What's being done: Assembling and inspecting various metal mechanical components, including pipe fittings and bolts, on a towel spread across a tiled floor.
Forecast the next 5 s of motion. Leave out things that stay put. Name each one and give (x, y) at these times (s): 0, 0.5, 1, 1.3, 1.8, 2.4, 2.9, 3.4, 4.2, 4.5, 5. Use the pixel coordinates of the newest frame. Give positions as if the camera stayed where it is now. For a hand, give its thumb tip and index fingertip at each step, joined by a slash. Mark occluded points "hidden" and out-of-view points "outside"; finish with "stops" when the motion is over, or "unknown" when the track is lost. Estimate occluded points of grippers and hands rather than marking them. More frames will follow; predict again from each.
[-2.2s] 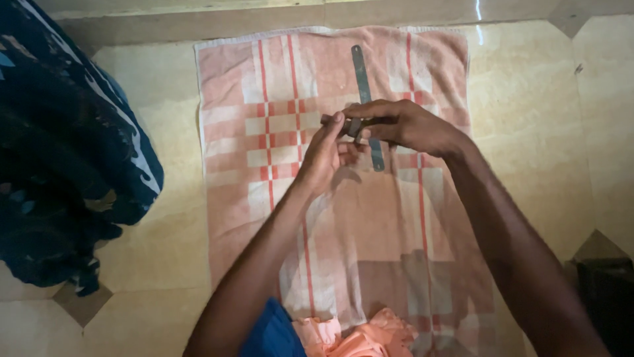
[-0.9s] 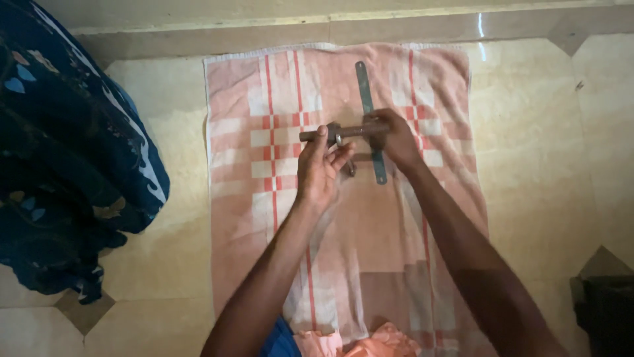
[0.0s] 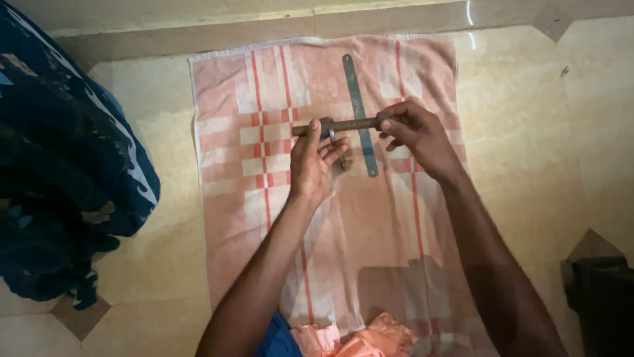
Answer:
rusty threaded rod with nut, washer and hanging arm: (339, 126) (345, 129) stops
rusty hex nut: (382, 121) (388, 126) (390, 124) (393, 125) (393, 125) (393, 125) (394, 123) (412, 121) (396, 125) stops
left hand: (313, 124)/(325, 126) (321, 124)/(334, 125) (324, 123)/(338, 123) stops
right hand: (387, 126)/(385, 118) (395, 122)/(390, 132) (394, 131)/(394, 115) (395, 132)/(393, 117) (392, 137)/(394, 117) (397, 126)/(393, 124) (400, 123)/(393, 120) (414, 134)/(417, 110) (400, 134)/(398, 114) (403, 122)/(395, 118) (408, 129)/(401, 139)

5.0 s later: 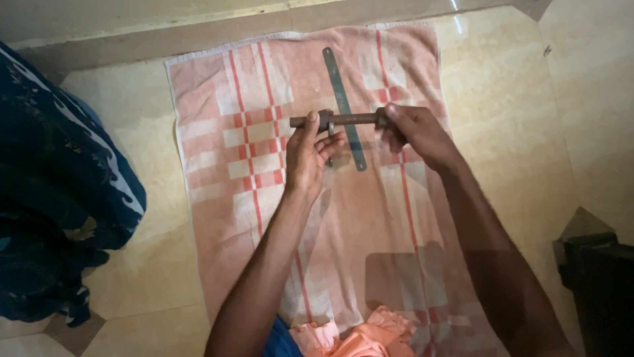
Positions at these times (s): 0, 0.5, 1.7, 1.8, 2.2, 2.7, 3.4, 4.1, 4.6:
rusty threaded rod with nut, washer and hanging arm: (336, 120) (335, 123) (290, 145) (293, 146) (292, 127) (293, 126) (296, 123) (295, 124) (303, 117)
rusty hex nut: (381, 118) (379, 120) (328, 144) (332, 144) (332, 128) (337, 127) (337, 114) (332, 114) (344, 119)
left hand: (311, 116)/(326, 118) (311, 118)/(323, 119) (265, 145)/(280, 142) (269, 146)/(283, 142) (278, 128)/(289, 122) (266, 124)/(287, 116) (271, 126)/(292, 113) (273, 128)/(295, 115) (281, 115)/(305, 107)
right hand: (395, 117)/(388, 128) (389, 113)/(381, 117) (337, 140)/(327, 139) (339, 142)/(329, 136) (340, 131)/(333, 119) (343, 114)/(337, 132) (346, 120)/(340, 111) (343, 128)/(339, 109) (353, 117)/(345, 110)

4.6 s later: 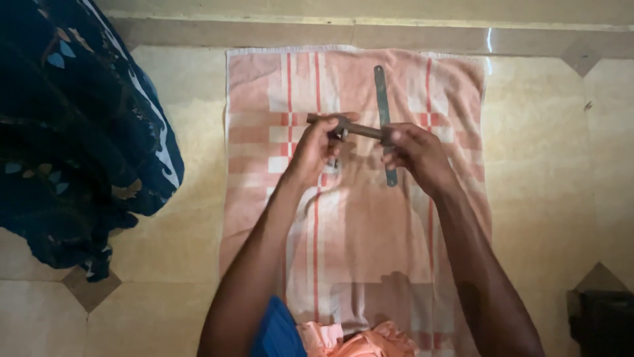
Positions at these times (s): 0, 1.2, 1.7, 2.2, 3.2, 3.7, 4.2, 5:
rusty threaded rod with nut, washer and hanging arm: (351, 128) (353, 135) (347, 134) (350, 134) (351, 133) (348, 127) (350, 128) (364, 136)
rusty hex nut: (387, 136) (390, 138) (382, 137) (385, 137) (384, 138) (377, 126) (380, 129) (390, 145)
left hand: (332, 122)/(353, 119) (335, 129)/(355, 125) (329, 128)/(349, 128) (333, 127)/(352, 127) (334, 127)/(352, 126) (327, 121)/(345, 120) (331, 122)/(349, 122) (347, 128)/(364, 129)
right hand: (397, 136)/(389, 128) (399, 140)/(391, 132) (400, 135)/(394, 121) (402, 130)/(390, 124) (415, 129)/(385, 125) (414, 143)/(383, 139) (414, 132)/(382, 142) (403, 125)/(379, 142)

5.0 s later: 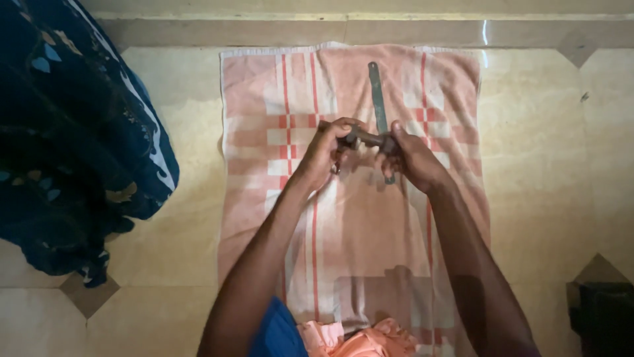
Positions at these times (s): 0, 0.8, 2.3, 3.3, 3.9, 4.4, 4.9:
rusty hex nut: (387, 144) (378, 137) (376, 131) (381, 135) (379, 133) (369, 127) (371, 130)
left hand: (343, 127)/(360, 128) (331, 125)/(350, 124) (332, 125)/(345, 131) (340, 125)/(352, 128) (336, 123)/(350, 127) (327, 121)/(344, 126) (330, 122)/(348, 128)
right hand: (400, 123)/(376, 140) (396, 137)/(375, 146) (385, 138)/(382, 135) (385, 132)/(378, 115) (387, 124)/(379, 110) (392, 123)/(377, 107) (390, 123)/(374, 127)

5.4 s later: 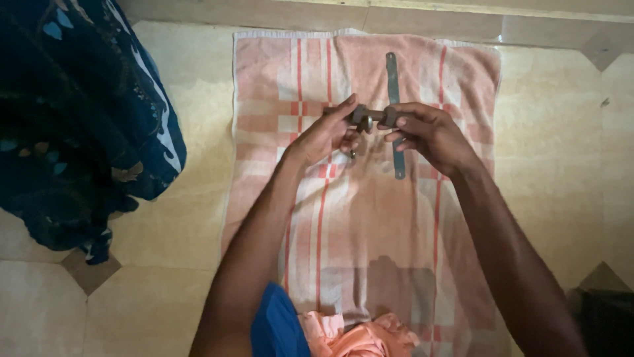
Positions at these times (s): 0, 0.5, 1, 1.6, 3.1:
left hand: (352, 95)/(370, 122) (370, 123)/(378, 123) (341, 105)/(347, 95) (365, 98)/(355, 104) (353, 106)/(345, 121)

